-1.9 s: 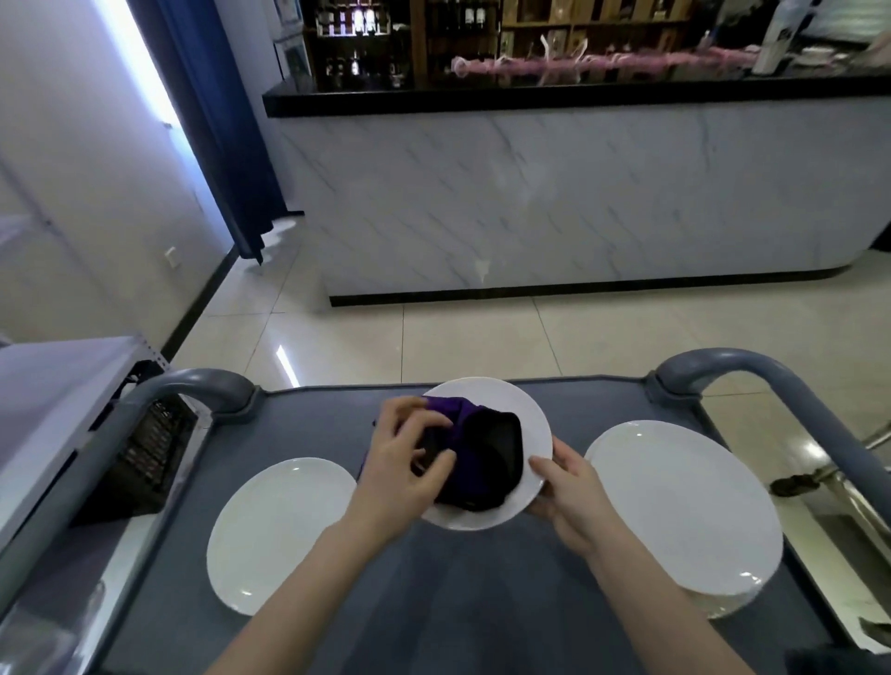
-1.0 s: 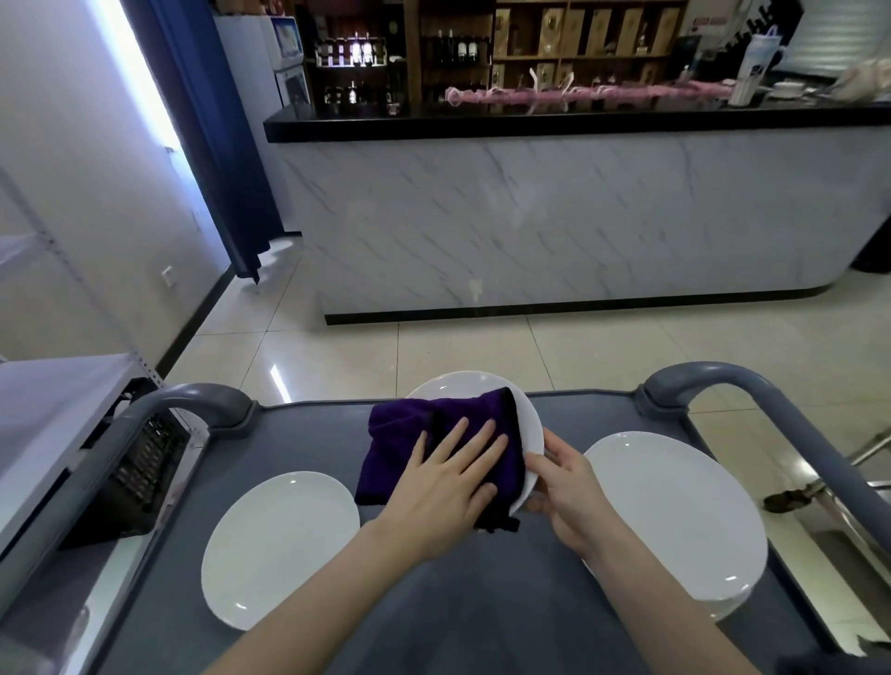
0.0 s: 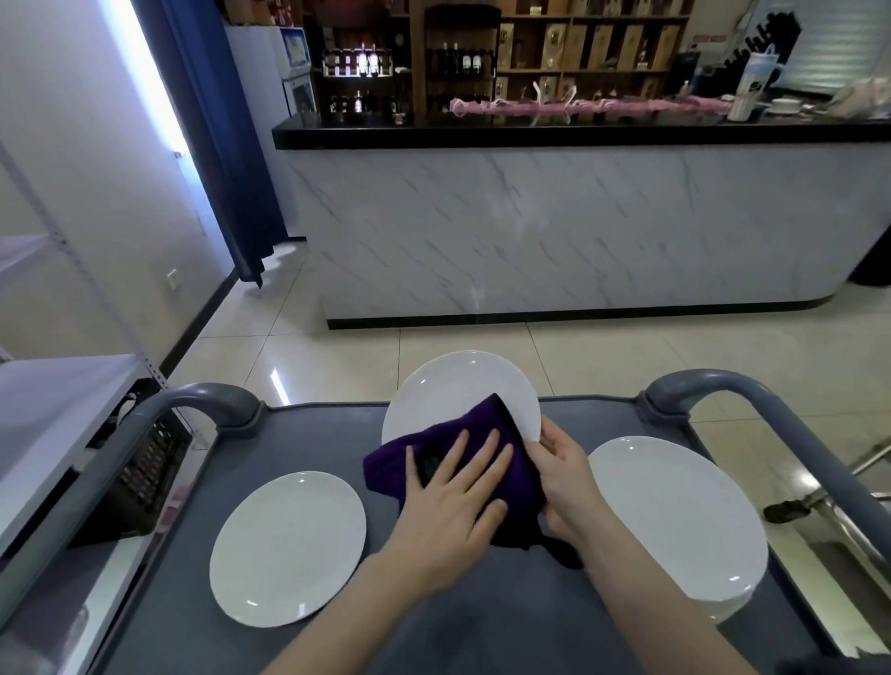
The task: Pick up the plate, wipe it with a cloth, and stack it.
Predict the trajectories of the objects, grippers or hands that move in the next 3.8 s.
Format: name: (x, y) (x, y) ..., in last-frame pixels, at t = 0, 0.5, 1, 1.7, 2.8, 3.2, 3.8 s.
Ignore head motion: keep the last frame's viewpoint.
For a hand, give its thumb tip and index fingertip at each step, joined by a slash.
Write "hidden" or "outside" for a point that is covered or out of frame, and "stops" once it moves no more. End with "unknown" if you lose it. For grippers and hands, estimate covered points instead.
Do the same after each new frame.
white round plate: (462, 429) (448, 466) (469, 468) (496, 481) (470, 447) (465, 423) (466, 443)
purple and black cloth: (462, 473) (423, 425) (411, 458) (434, 456) (415, 466) (418, 469) (415, 482)
left hand: (497, 495)/(509, 441) (469, 435)/(470, 381) (407, 406)/(408, 391) (443, 409)/(441, 406) (395, 410)/(395, 410) (391, 422)/(389, 421) (389, 430)/(391, 429)
right hand: (520, 438)/(507, 409) (514, 459)/(498, 426) (525, 439)/(506, 407) (494, 402)/(475, 392) (524, 391)/(514, 378) (526, 376)/(513, 356) (526, 395)/(512, 378)

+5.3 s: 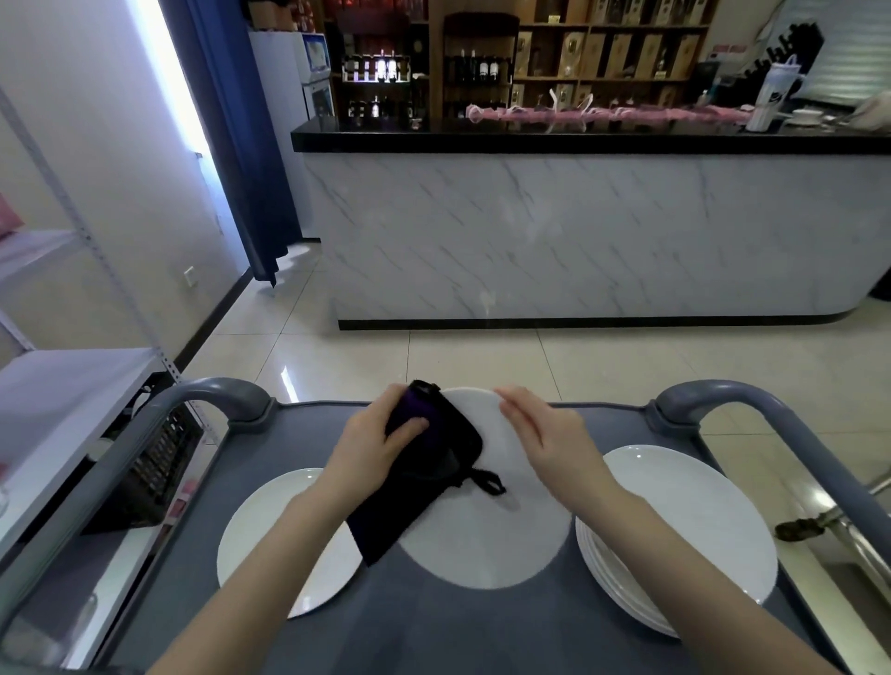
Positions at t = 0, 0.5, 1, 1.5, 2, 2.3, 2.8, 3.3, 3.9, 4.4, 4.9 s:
white round plate: (482, 490) (471, 448) (468, 480) (464, 486) (470, 456) (483, 513) (464, 448) (469, 497) (465, 429) (475, 482) (450, 459)
purple and black cloth: (419, 463) (416, 477) (414, 467) (404, 472) (415, 488) (428, 473) (419, 498) (418, 468) (438, 492) (412, 463) (389, 477)
left hand: (422, 418)/(421, 406) (393, 425)/(390, 420) (405, 424)/(406, 408) (392, 419)/(393, 410) (395, 433)/(394, 426) (437, 434)/(440, 418) (390, 447)/(392, 444) (412, 432)/(417, 422) (399, 449)/(395, 442) (407, 419)/(406, 408) (370, 428)/(370, 423)
right hand: (502, 405)/(489, 396) (552, 403)/(537, 390) (492, 407)/(483, 380) (504, 409)/(493, 404) (544, 409)/(530, 402) (478, 418)/(470, 414) (541, 403)/(530, 403) (464, 414)/(467, 421) (546, 403)/(529, 405) (496, 396)/(494, 413) (494, 416)/(496, 415)

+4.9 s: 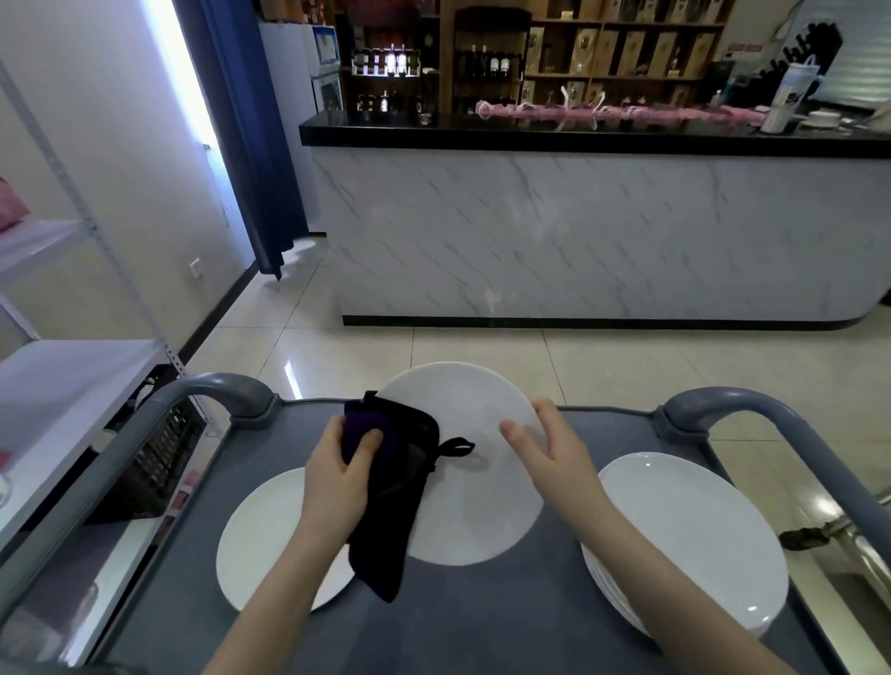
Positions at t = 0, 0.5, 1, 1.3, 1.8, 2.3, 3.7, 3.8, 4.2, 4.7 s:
white round plate: (455, 463) (459, 475) (466, 439) (481, 502) (462, 446) (458, 498) (449, 433) (444, 430) (460, 473) (475, 470)
purple and black cloth: (393, 480) (394, 455) (406, 479) (427, 461) (409, 492) (405, 460) (394, 467) (385, 448) (411, 499) (401, 502)
left hand: (375, 429)/(375, 424) (391, 406)/(392, 394) (388, 433)/(387, 428) (429, 418)/(430, 406) (381, 443)/(385, 437) (405, 418)/(404, 408) (379, 436)/(369, 425) (372, 439)/(364, 420) (397, 499)/(407, 471) (371, 460)/(372, 447)
right hand: (502, 421)/(504, 420) (488, 389)/(483, 409) (533, 383)/(524, 398) (484, 404)/(481, 420) (530, 410)/(531, 427) (471, 411)/(476, 434) (541, 409)/(530, 429) (535, 406)/(522, 436) (478, 446)/(480, 457) (505, 461)/(489, 451)

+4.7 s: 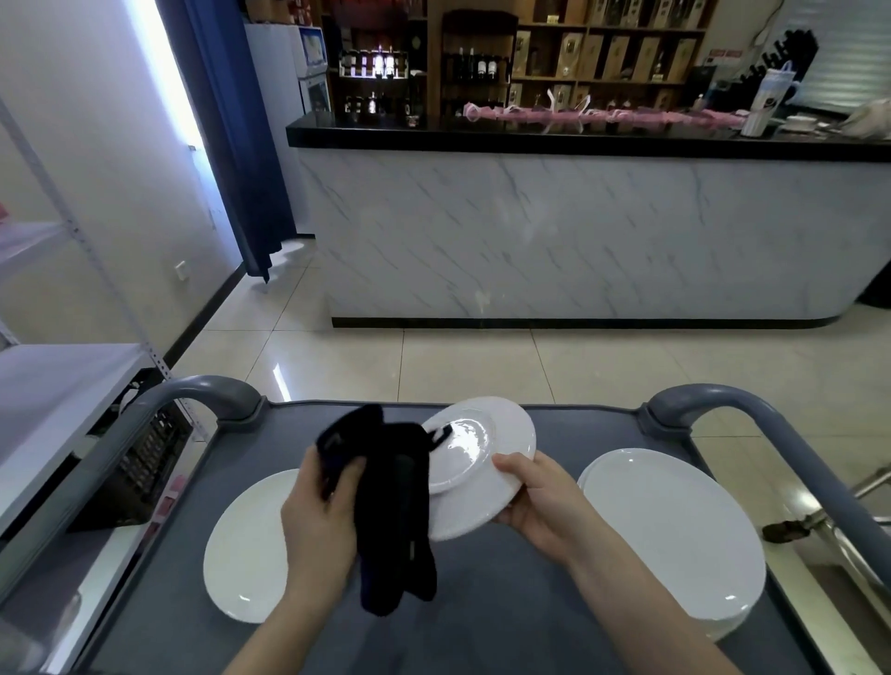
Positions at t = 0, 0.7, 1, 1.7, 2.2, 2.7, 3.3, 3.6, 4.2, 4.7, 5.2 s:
white round plate: (461, 469) (467, 451) (457, 473) (458, 476) (502, 479) (514, 462) (455, 450) (396, 466) (289, 511) (282, 530) (280, 539)
purple and black cloth: (387, 501) (432, 483) (422, 451) (450, 458) (440, 489) (492, 499) (436, 546) stops
left hand: (357, 461)/(358, 447) (457, 474)/(466, 425) (436, 422)/(439, 390) (495, 422)/(508, 375) (432, 452)/(444, 433) (493, 459)/(513, 451) (386, 444)/(396, 444) (343, 457)/(341, 445) (229, 522)/(224, 491) (229, 543)/(214, 529) (230, 554)/(220, 543)
right hand: (491, 459)/(475, 450) (486, 457)/(478, 451) (483, 476)/(468, 463) (492, 494)/(475, 461) (528, 479)/(513, 464) (527, 478)/(511, 461) (489, 504)/(454, 448) (447, 536)/(382, 492) (366, 506)/(357, 469) (354, 516)/(333, 494) (355, 523)/(340, 494)

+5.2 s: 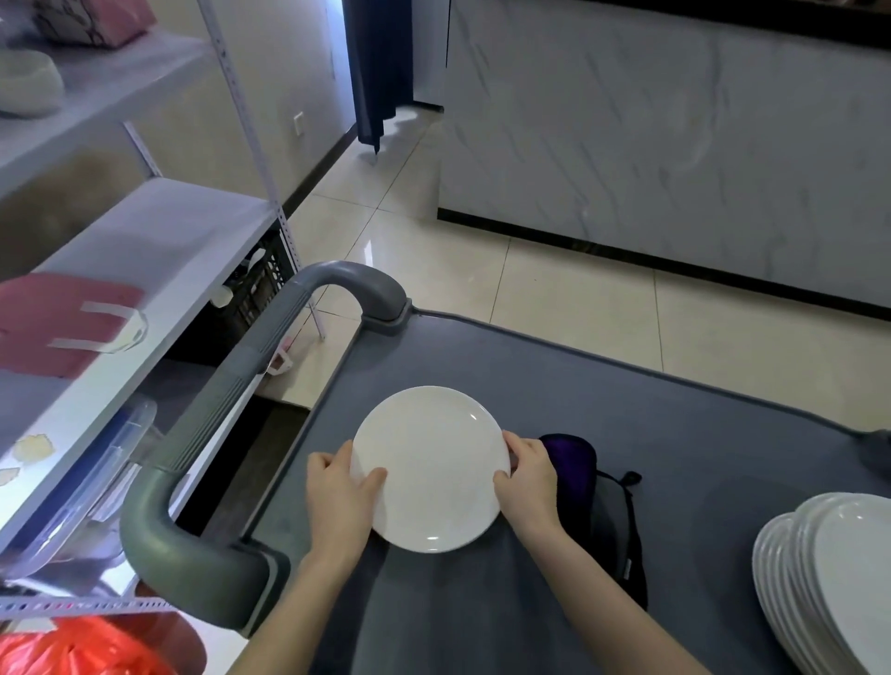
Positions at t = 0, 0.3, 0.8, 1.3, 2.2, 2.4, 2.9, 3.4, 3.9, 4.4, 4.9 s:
purple and black cloth: (592, 518) (592, 518) (592, 518) (592, 518) (592, 518) (592, 518) (601, 542) (575, 511) (673, 508) (662, 478) (651, 504)
white round plate: (866, 585) (866, 585) (866, 585) (839, 589) (748, 518) (698, 486) (695, 483) (678, 504) (618, 466) (617, 451) (651, 435)
left hand: (381, 470)/(370, 455) (381, 472)/(369, 463) (520, 448)/(525, 430) (856, 566)/(833, 529) (728, 513)/(733, 476) (672, 488)/(675, 449) (625, 507)/(616, 467) (578, 488)/(591, 480) (712, 570)/(773, 525) (707, 518)/(749, 462) (664, 533)/(709, 476)
right hand: (509, 476)/(492, 437) (509, 475)/(493, 441) (621, 477)/(612, 451) outside outside (863, 549)/outside (830, 537)/(858, 494) (813, 552)/(838, 511) (736, 520)/(755, 469) (747, 506)/(774, 452) (798, 503)/(840, 444)

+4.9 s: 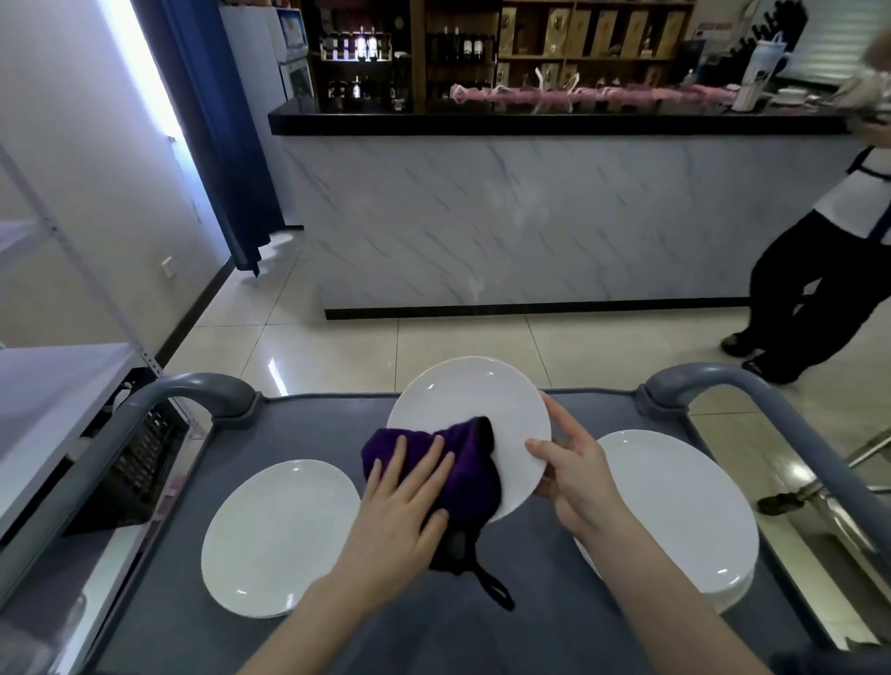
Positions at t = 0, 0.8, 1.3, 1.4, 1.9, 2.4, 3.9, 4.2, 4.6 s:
purple and black cloth: (440, 487) (410, 422) (405, 479) (407, 459) (442, 462) (416, 466) (411, 465) (429, 477) (438, 463)
white round plate: (468, 440) (442, 472) (464, 447) (462, 455) (481, 495) (471, 423) (471, 466) (477, 436) (486, 495)
left hand: (441, 503)/(451, 445) (440, 408)/(429, 352) (410, 440)/(376, 399) (414, 432)/(384, 382) (449, 435)/(449, 397) (404, 425)/(392, 407) (402, 419)/(398, 398) (407, 434)/(401, 420) (442, 422)/(440, 394)
right hand: (524, 446)/(525, 394) (503, 463)/(496, 402) (524, 447)/(529, 390) (522, 449)/(523, 392) (511, 424)/(485, 396) (535, 424)/(534, 388) (519, 391)/(503, 390) (554, 394)/(535, 380) (505, 402)/(488, 397)

